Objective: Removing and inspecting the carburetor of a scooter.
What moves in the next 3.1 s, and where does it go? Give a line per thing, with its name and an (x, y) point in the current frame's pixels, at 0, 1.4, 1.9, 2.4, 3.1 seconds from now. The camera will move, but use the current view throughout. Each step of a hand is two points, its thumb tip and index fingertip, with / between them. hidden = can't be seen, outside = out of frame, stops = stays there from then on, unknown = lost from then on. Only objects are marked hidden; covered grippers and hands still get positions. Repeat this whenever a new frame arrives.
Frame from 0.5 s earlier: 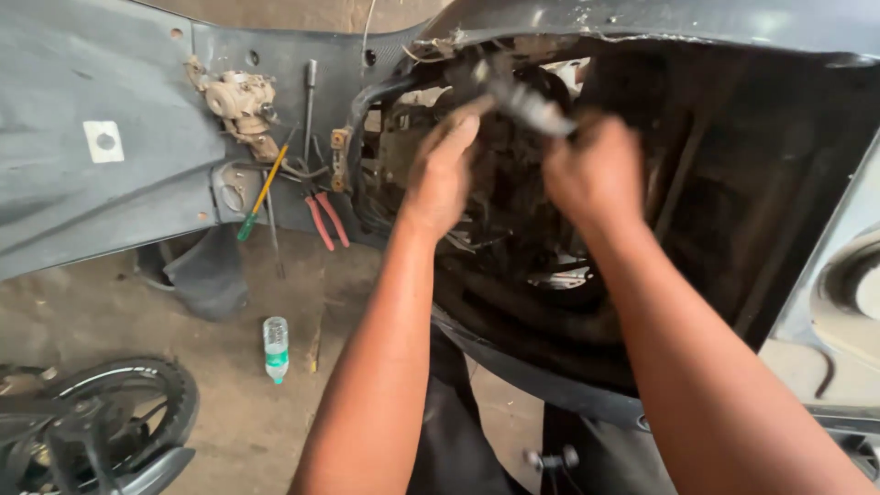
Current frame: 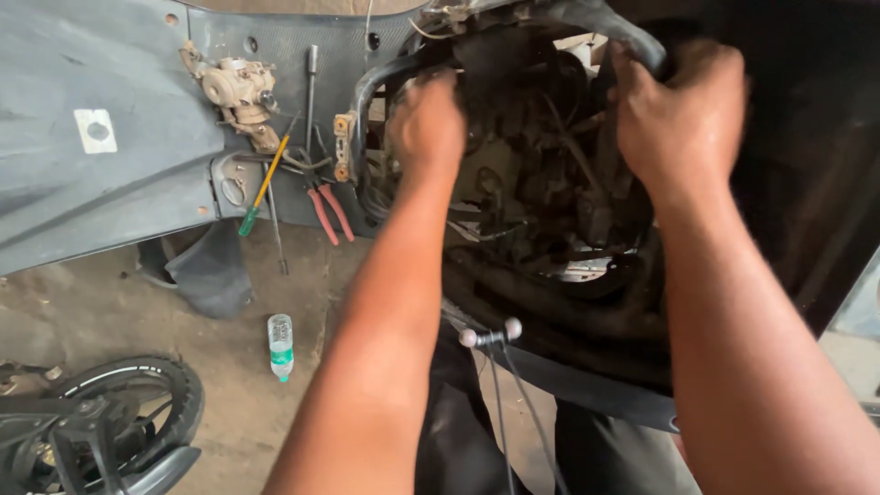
grey rubber hose with attached tubing: (622, 33) (584, 78) (499, 88) (443, 92) (432, 53)
left hand: (445, 93)/(448, 77) (485, 122)/(496, 130) (498, 91)/(504, 108) (478, 127)/(479, 136) (415, 53)/(419, 53)
right hand: (617, 44)/(630, 87) (556, 119)/(585, 128) (509, 244)/(506, 190) (479, 209)/(474, 143) (466, 210)/(474, 161)

